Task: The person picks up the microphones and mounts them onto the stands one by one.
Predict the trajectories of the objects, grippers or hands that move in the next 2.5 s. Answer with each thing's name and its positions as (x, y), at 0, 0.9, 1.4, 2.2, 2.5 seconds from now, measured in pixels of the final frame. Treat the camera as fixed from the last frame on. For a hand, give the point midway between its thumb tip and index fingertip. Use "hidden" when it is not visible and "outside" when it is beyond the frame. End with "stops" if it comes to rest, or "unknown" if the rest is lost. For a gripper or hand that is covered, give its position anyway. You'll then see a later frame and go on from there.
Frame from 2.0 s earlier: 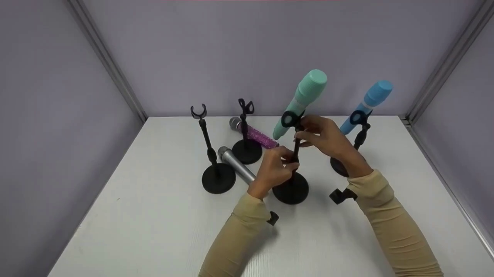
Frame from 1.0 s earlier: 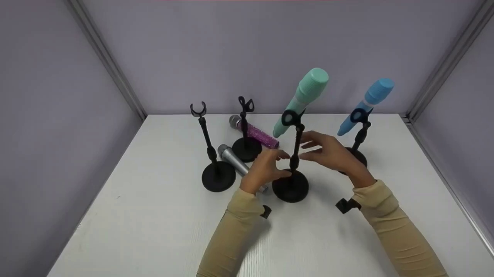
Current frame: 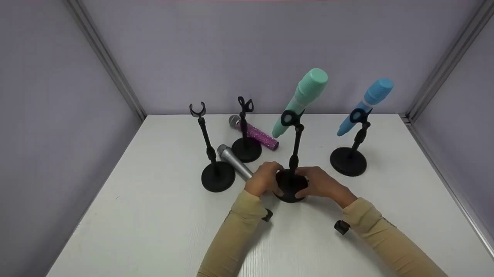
black stand with spring clip: (293, 162) (298, 159) (304, 149) (314, 134) (316, 130)
mint green microphone: (301, 99) (307, 96) (314, 87) (325, 74) (327, 71)
left hand: (282, 183) (286, 181) (291, 172) (300, 157) (300, 153)
right hand: (294, 184) (298, 181) (304, 171) (313, 157) (314, 154)

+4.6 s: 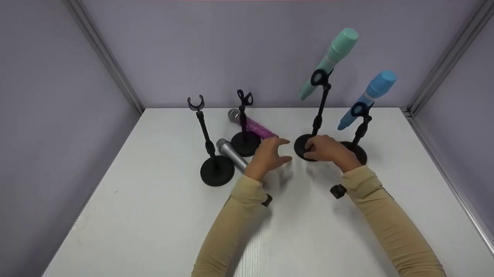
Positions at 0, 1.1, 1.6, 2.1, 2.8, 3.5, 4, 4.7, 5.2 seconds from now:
silver microphone: (239, 161) (239, 161) (239, 161) (239, 161) (242, 163) (249, 147) (253, 140) (264, 141) (277, 138)
left hand: (289, 150) (234, 169) (207, 163) (201, 163) (202, 162) (206, 161) (211, 164) (214, 167) (215, 168)
right hand: (305, 152) (269, 155) (254, 157) (245, 159) (244, 165) (252, 151) (257, 145) (266, 145) (277, 143)

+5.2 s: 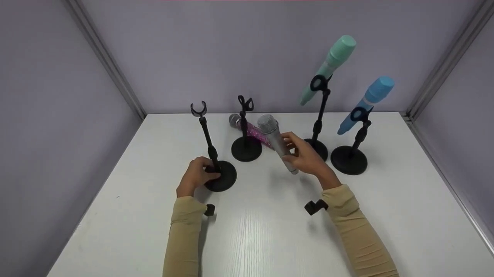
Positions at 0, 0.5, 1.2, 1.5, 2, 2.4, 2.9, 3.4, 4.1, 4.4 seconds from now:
silver microphone: (278, 142) (287, 143) (293, 140) (298, 138) (301, 136) (303, 134) (304, 133) (304, 132) (297, 110) (288, 97)
black stand with U-shaped clip: (212, 152) (220, 153) (240, 156) (249, 157) (259, 159) (263, 160) (269, 162) stops
left hand: (216, 172) (224, 173) (243, 176) (251, 177) (259, 179) (263, 180) (268, 181) stops
right hand: (278, 147) (288, 148) (292, 145) (297, 144) (300, 142) (301, 140) (302, 138) (302, 137) (293, 115) (284, 101)

